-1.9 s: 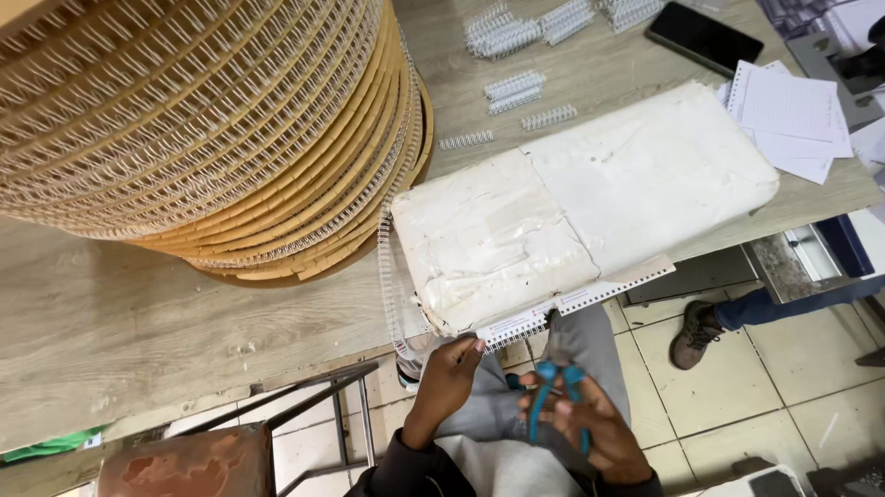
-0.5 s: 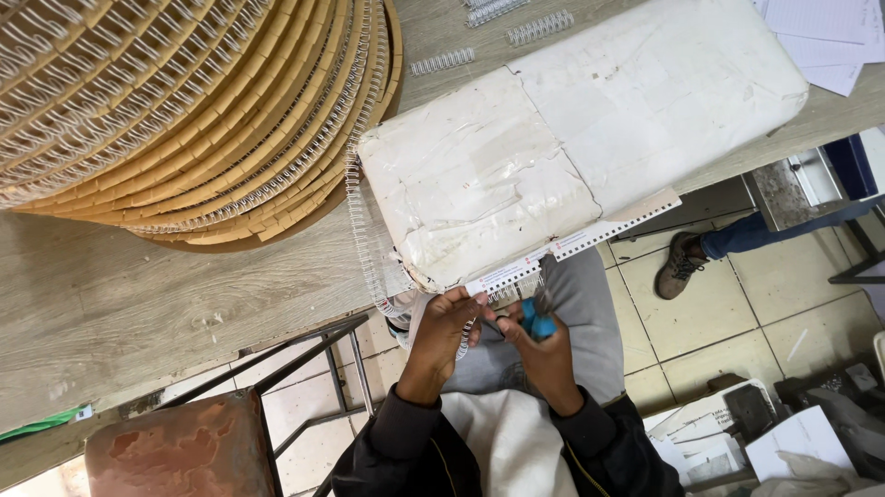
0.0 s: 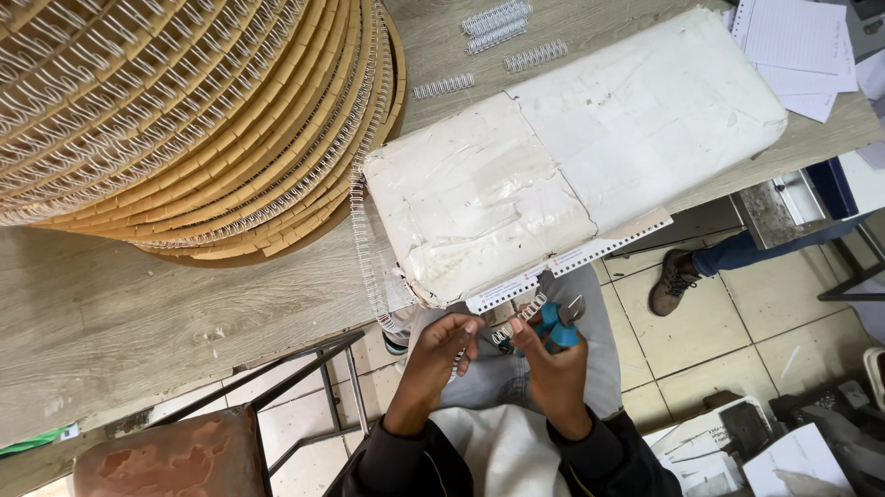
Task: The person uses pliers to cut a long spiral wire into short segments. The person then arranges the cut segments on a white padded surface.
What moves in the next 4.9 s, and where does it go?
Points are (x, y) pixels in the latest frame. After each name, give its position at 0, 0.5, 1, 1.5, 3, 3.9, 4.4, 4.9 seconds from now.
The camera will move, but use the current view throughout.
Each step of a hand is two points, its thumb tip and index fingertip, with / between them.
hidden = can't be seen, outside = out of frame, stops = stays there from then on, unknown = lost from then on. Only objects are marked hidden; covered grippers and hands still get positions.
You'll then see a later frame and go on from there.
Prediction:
blue-handled pliers: (560, 323) (548, 322) (540, 330) (564, 296) (532, 310) (610, 264) (520, 352) (563, 298)
short white spiral segment: (521, 318) (538, 192) stops
short white spiral segment: hidden hidden hidden hidden (505, 307) (563, 140) stops
left hand: (477, 326)/(484, 325) (497, 364)/(496, 322) (499, 362)/(492, 316) (476, 320)/(485, 328) (483, 312)/(485, 315) (500, 353)/(497, 337) (496, 364)/(503, 337) (476, 327)/(478, 336)
right hand: (521, 319)/(520, 337) (523, 327)/(519, 315) (502, 344)/(507, 342) (533, 294)/(535, 295) (496, 314)/(500, 319) (575, 261)/(576, 256) (492, 357)/(490, 341) (529, 304)/(533, 297)

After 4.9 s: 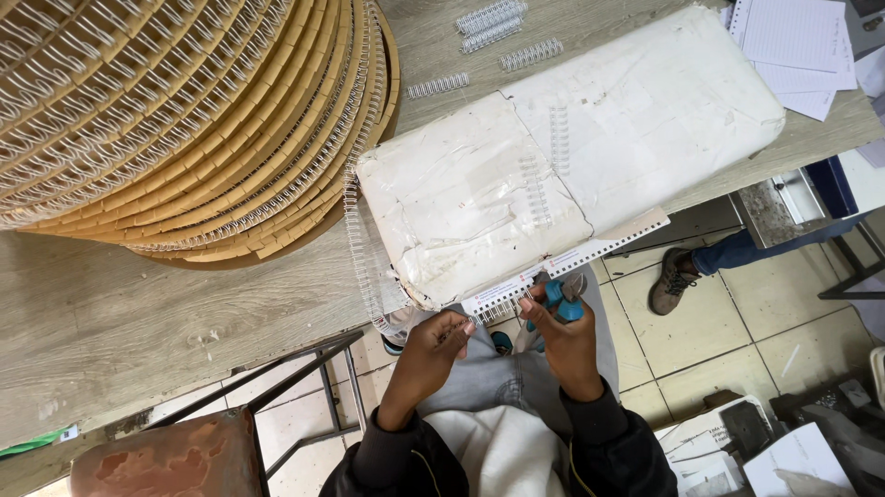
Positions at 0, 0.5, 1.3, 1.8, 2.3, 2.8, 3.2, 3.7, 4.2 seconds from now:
blue-handled pliers: (561, 300) (563, 301) (492, 336) (539, 321) (664, 222) (544, 348) (525, 350) (567, 295) (554, 310)
short white spiral segment: hidden hidden hidden (508, 315) (592, 210) (585, 157) stops
left hand: (474, 329)/(477, 338) (476, 316)/(479, 335) (481, 311)/(475, 341) (487, 320)/(479, 324) (510, 353)/(507, 358) (512, 356)/(510, 315) (499, 363)/(496, 305) (474, 319)/(479, 341) (471, 319)/(486, 322)
right hand: (527, 305)/(532, 298) (533, 300)/(536, 298) (475, 344)/(483, 343) (503, 329)/(508, 322) (613, 219)/(619, 222) (507, 350)/(511, 344) (496, 356)/(498, 354) (531, 298)/(536, 297) (540, 311)/(535, 306)

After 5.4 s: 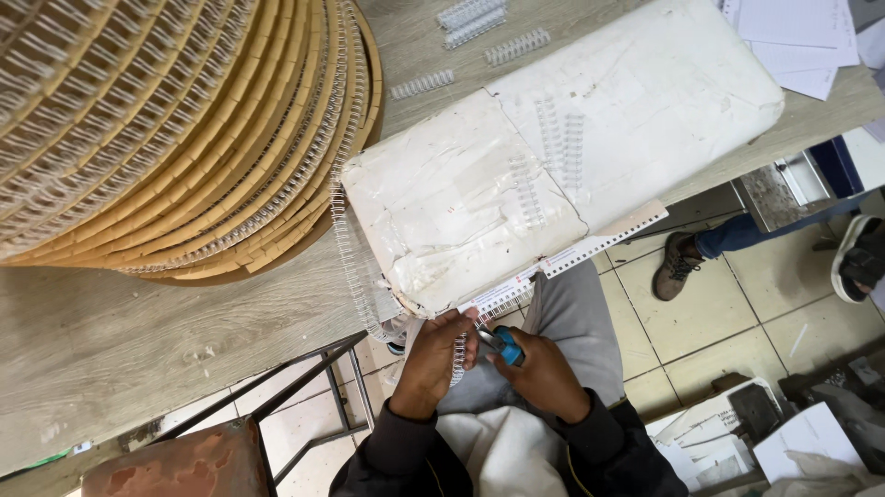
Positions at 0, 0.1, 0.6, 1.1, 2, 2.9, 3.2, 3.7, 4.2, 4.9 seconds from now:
blue-handled pliers: (505, 344) (512, 346) (527, 313) (705, 175) (522, 342) (558, 298) (518, 351) (487, 340) (519, 343) (521, 313)
short white spiral segment: hidden (504, 303) (502, 311) (636, 185) (601, 114) stops
short white spiral segment: hidden hidden hidden hidden hidden hidden hidden hidden (504, 312) (497, 294)
left hand: (472, 310)/(474, 325) (474, 314)/(474, 326) (476, 316)/(472, 331) (492, 346)/(503, 360) (482, 363)/(486, 360) (467, 321)/(470, 341) (459, 320)/(469, 346) (468, 318)/(456, 348) (476, 315)/(482, 321) (475, 335)/(476, 337)
right hand: (491, 354)/(505, 355) (501, 361)/(515, 355) (489, 310)/(492, 326) (641, 183)/(665, 181) (488, 350)/(490, 348) (526, 298)/(531, 293) (508, 350)/(508, 334) (471, 347)/(477, 335) (488, 345)/(497, 341) (482, 304)/(503, 321)

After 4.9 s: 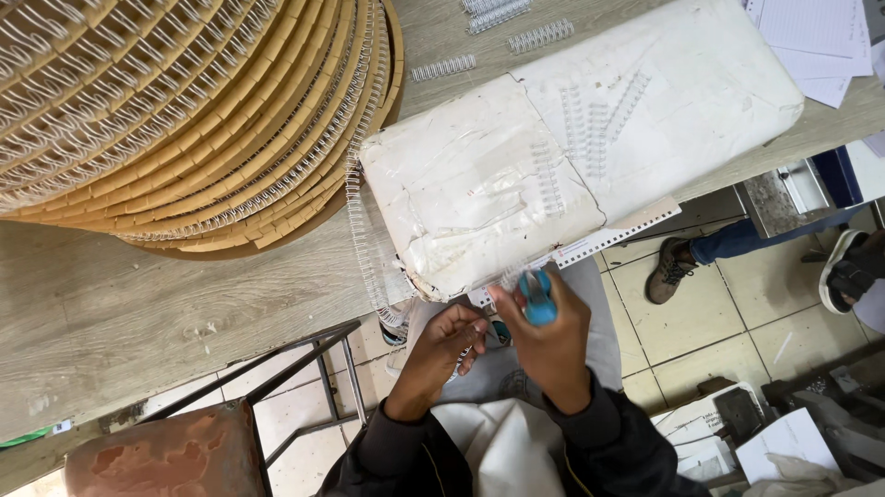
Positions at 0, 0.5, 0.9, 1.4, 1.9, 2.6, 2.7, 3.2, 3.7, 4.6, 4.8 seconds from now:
blue-handled pliers: (536, 298) (529, 342) (564, 293) (565, 288) (497, 337) (494, 332) (499, 334) (495, 329) (539, 301) (783, 138) (656, 271)
short white spiral segment: (509, 280) (482, 218) stops
short white spiral segment: hidden hidden hidden hidden hidden hidden hidden hidden (508, 299) (675, 79) (675, 79)
left hand: (483, 321)/(483, 324) (507, 347)/(504, 317) (484, 334)/(484, 336) (474, 303)/(478, 320) (471, 308)/(469, 337) (472, 310)/(466, 339) (474, 310)/(467, 339) (481, 300)/(478, 337) (487, 303)/(488, 306) (486, 317)/(494, 342) (498, 323)/(507, 342)
right hand: (497, 288)/(517, 305) (494, 346)/(494, 337) (528, 296)/(530, 290) (531, 289)/(533, 284) (484, 351)/(482, 321) (481, 344)/(480, 330) (485, 346)/(482, 321) (476, 338)/(490, 335) (506, 295)/(505, 307) (723, 132)/(729, 131) (616, 260)/(622, 255)

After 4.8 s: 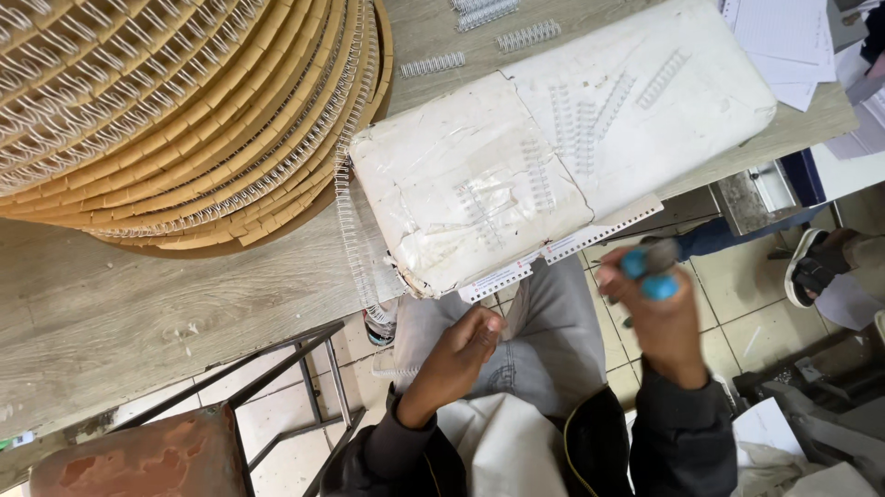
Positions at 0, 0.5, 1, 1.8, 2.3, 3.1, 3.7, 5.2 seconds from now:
blue-handled pliers: (650, 271) (553, 314) (566, 284) (489, 328) (497, 327) (526, 305) (766, 152) (559, 287)
short white spiral segment: hidden hidden hidden hidden (508, 291) (504, 292) (701, 157) (716, 72)
left hand: (495, 321)/(503, 340) (506, 335)/(506, 321) (470, 304)/(477, 309) (464, 301)/(481, 321) (479, 294)/(479, 315) (479, 296)/(482, 306) (477, 335)/(467, 344) (469, 310)/(472, 337)
right hand: (611, 259)/(617, 255) (513, 318)/(516, 309) (531, 283)/(536, 279) (474, 340)/(474, 310) (476, 331)/(484, 326) (495, 296)/(508, 303) (710, 143)/(724, 152) (529, 288)/(529, 283)

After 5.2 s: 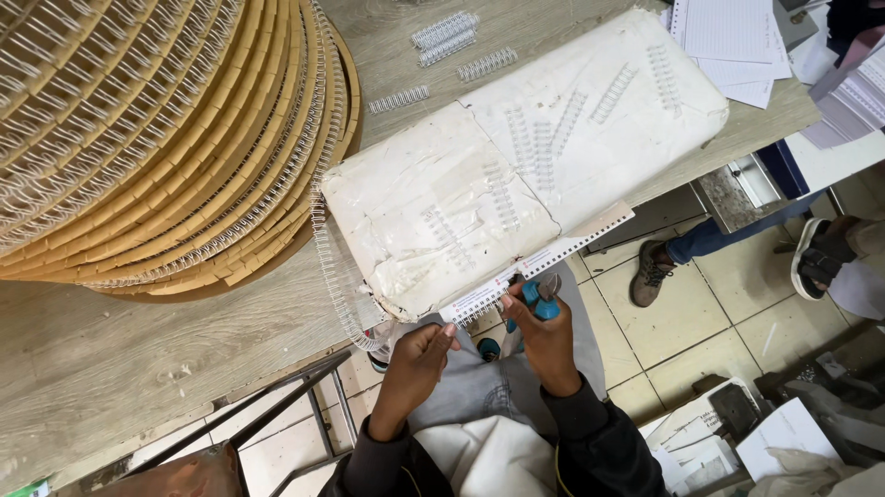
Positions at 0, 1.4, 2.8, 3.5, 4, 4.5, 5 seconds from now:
blue-handled pliers: (539, 298) (478, 340) (501, 311) (516, 253) (512, 359) (536, 299) (501, 348)
short white spiral segment: hidden (487, 301) (480, 304) (470, 203) (485, 204) stops
left hand: (452, 328)/(458, 355) (459, 312)/(461, 333) (459, 320)/(463, 324) (455, 339)/(465, 366) (467, 341)/(473, 358) (447, 326)/(449, 355) (454, 326)/(454, 356)
right hand: (509, 301)/(510, 296) (462, 343)/(468, 344) (467, 313)/(475, 336) (479, 261)/(496, 228) (475, 366)/(476, 357) (503, 304)/(513, 299) (494, 351)/(494, 329)

